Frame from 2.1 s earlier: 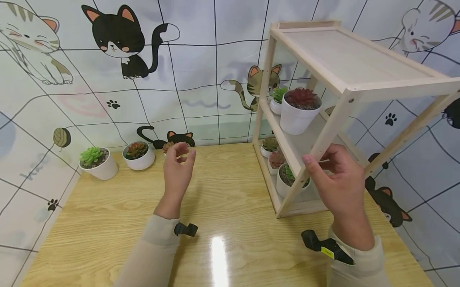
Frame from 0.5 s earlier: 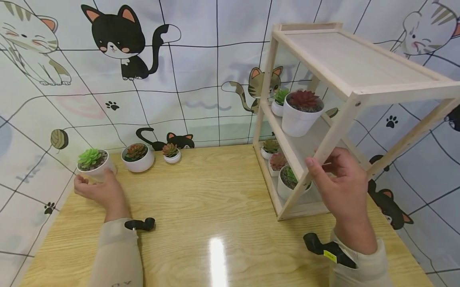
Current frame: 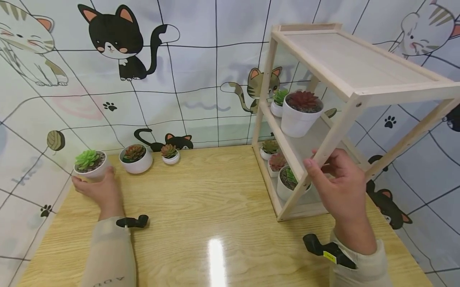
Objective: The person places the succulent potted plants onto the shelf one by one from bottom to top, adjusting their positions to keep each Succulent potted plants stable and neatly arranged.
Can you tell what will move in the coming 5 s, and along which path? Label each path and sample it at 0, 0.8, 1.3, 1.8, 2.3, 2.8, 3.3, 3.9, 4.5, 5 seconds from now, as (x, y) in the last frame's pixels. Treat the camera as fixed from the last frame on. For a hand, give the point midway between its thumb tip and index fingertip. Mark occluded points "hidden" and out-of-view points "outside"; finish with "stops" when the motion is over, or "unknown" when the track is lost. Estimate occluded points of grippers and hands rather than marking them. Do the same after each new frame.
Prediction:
green succulent in white tapered pot: (92, 166) (92, 165) (91, 164) (89, 166) (84, 166) (86, 159) (94, 148) (125, 141) (157, 143) (180, 143)
left hand: (94, 170) (95, 167) (97, 167) (95, 168) (91, 168) (91, 161) (101, 151) (130, 143) (161, 147) (184, 147)

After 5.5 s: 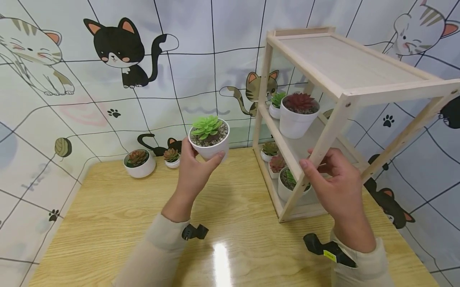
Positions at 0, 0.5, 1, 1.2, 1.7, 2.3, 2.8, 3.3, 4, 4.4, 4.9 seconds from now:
green succulent in white tapered pot: (210, 137) (245, 134) (278, 137) (286, 138) (295, 138) (304, 136) (310, 136) (315, 136) stops
left hand: (213, 141) (248, 139) (278, 141) (286, 143) (295, 144) (301, 142) (300, 150) (302, 151) (302, 152) (295, 154) (273, 155)
right hand: (308, 157) (312, 157) (319, 155) (320, 155) (321, 155) (320, 155) stops

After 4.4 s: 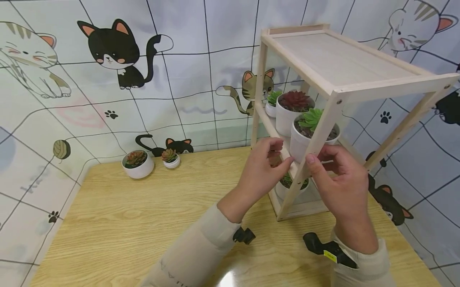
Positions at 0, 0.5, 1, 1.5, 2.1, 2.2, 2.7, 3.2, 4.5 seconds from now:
left hand: (291, 152) (269, 153) (230, 159) (206, 155) (164, 152) (157, 154) (136, 161) stops

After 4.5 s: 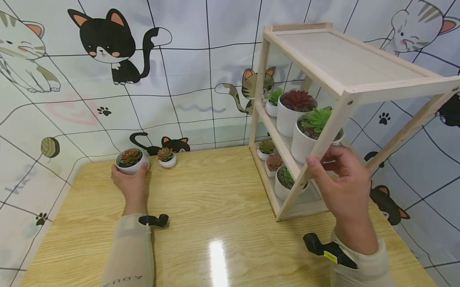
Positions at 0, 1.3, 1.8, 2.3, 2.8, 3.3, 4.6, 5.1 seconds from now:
orange-green succulent in round white bowl pot: (132, 161) (131, 162) (130, 163) (130, 162) (137, 157) (142, 154) (163, 148) (175, 148)
left hand: (131, 162) (131, 163) (131, 163) (131, 162) (139, 159) (143, 154) (163, 148) (174, 149)

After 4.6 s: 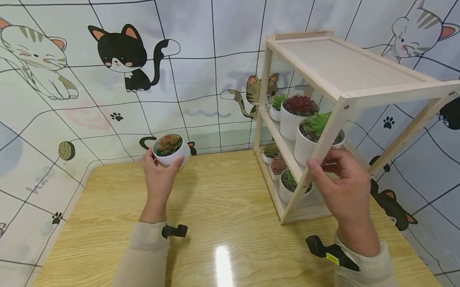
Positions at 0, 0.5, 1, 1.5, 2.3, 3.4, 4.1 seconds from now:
orange-green succulent in round white bowl pot: (171, 150) (182, 150) (190, 150) (195, 143) (207, 105) (239, 60) (280, 28)
left hand: (171, 151) (182, 152) (190, 152) (196, 145) (206, 106) (238, 60) (277, 29)

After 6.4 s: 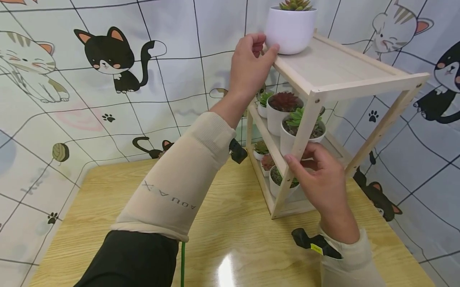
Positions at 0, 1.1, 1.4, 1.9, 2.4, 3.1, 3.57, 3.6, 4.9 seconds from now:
left hand: (275, 42) (263, 50) (253, 63) (220, 109) (194, 143) (171, 155) (165, 159) (164, 159) (171, 160)

